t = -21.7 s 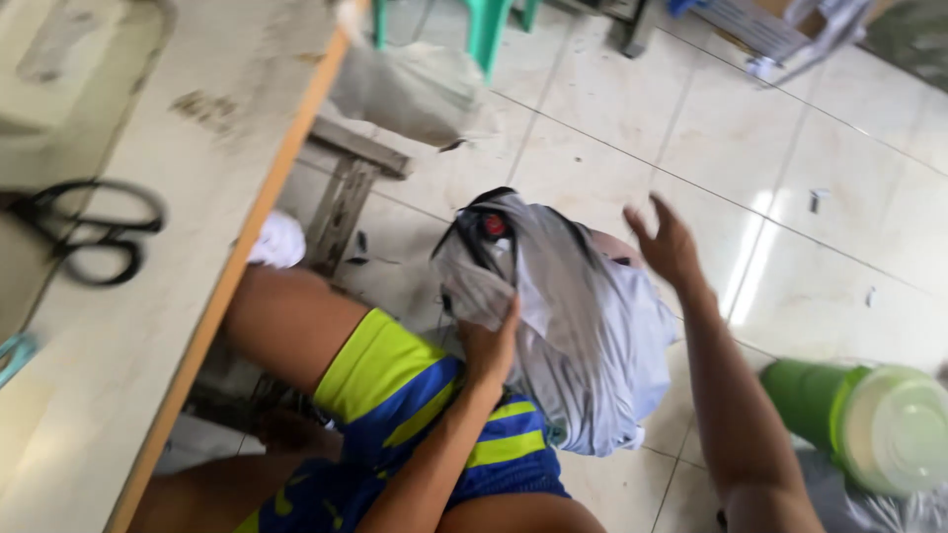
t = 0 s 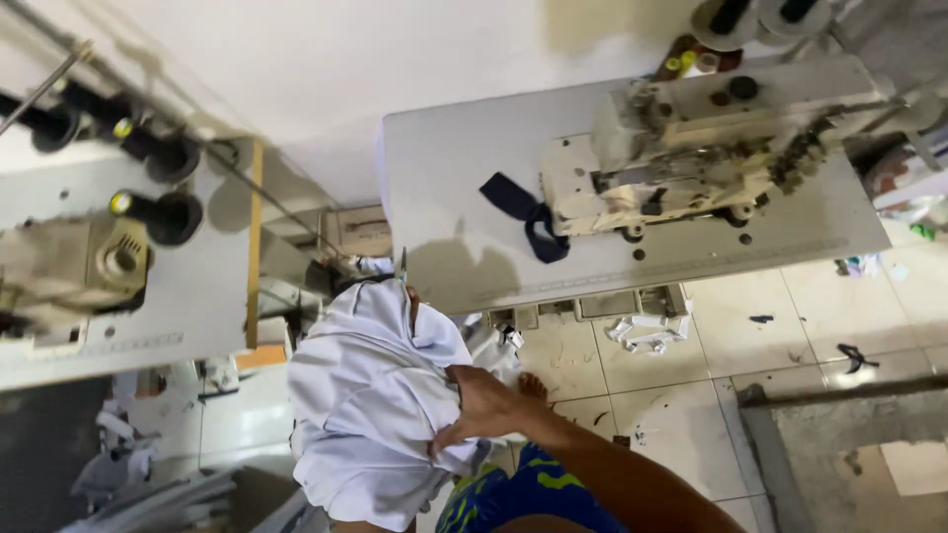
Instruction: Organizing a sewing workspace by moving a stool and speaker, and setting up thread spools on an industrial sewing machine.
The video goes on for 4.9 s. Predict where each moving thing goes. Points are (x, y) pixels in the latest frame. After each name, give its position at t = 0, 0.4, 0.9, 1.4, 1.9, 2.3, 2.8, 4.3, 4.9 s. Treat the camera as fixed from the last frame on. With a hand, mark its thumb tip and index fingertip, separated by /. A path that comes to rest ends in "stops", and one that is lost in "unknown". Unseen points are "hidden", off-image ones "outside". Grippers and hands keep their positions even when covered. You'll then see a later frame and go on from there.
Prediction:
bundle of white jerseys: (378, 400) (426, 231) (476, 200) (471, 227) stops
black fabric strip: (524, 216) (524, 216) (524, 216) (570, 262) (518, 371) (538, 428) (527, 517) (658, 470) (704, 473)
light blue thread snips: (404, 275) hidden hidden hidden hidden (543, 449) (666, 453) (706, 487) hidden
left hand: (405, 506)/(402, 491) (519, 225)/(513, 221) (467, 173)/(463, 175) (406, 261)/(401, 267) (495, 380)/(504, 377) (537, 439)/(542, 434) (533, 504)/(534, 496) (658, 509)/(649, 492) outside/(593, 522)
right hand: (434, 455)/(436, 377) (490, 256)/(502, 231) (541, 229)/(542, 227) (588, 303)/(598, 311) (513, 374)/(512, 390) (551, 418)/(538, 428) (661, 452)/(659, 466) (699, 504)/(688, 489) (708, 485)/(713, 488)

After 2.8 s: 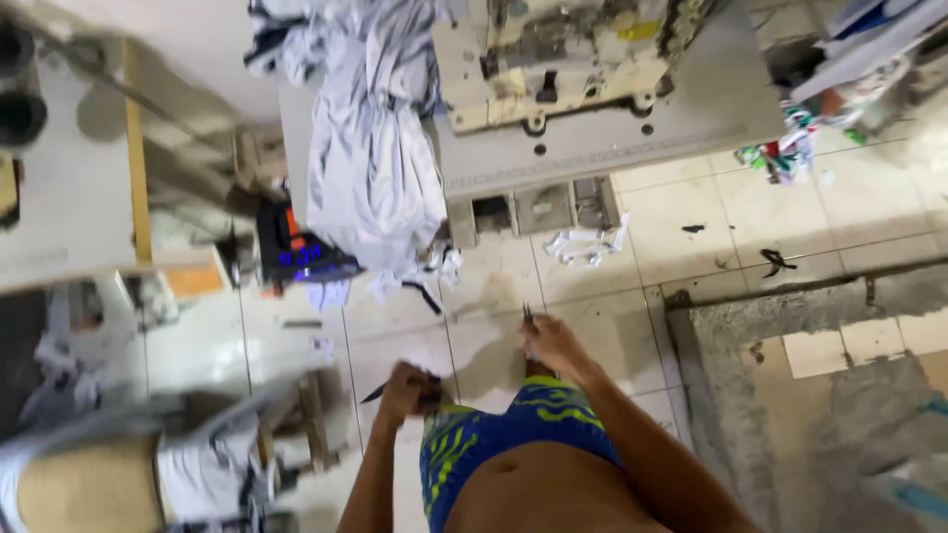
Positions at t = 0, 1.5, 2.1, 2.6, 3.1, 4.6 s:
black fabric strip: (421, 394) (526, 340) (564, 340) (614, 276) (596, 251) (596, 251)
light blue thread snips: (529, 323) (550, 345) hidden hidden hidden hidden
left hand: (422, 381)/(426, 376) (525, 375)/(523, 362) (480, 403)/(481, 395) (445, 442)/(436, 439) (408, 389)/(406, 392) (427, 304)/(415, 284)
right hand: (522, 321)/(524, 336) (539, 357)/(539, 349) (560, 346)/(568, 350) (610, 269)/(617, 272) (540, 286)/(545, 293) (435, 278)/(439, 257)

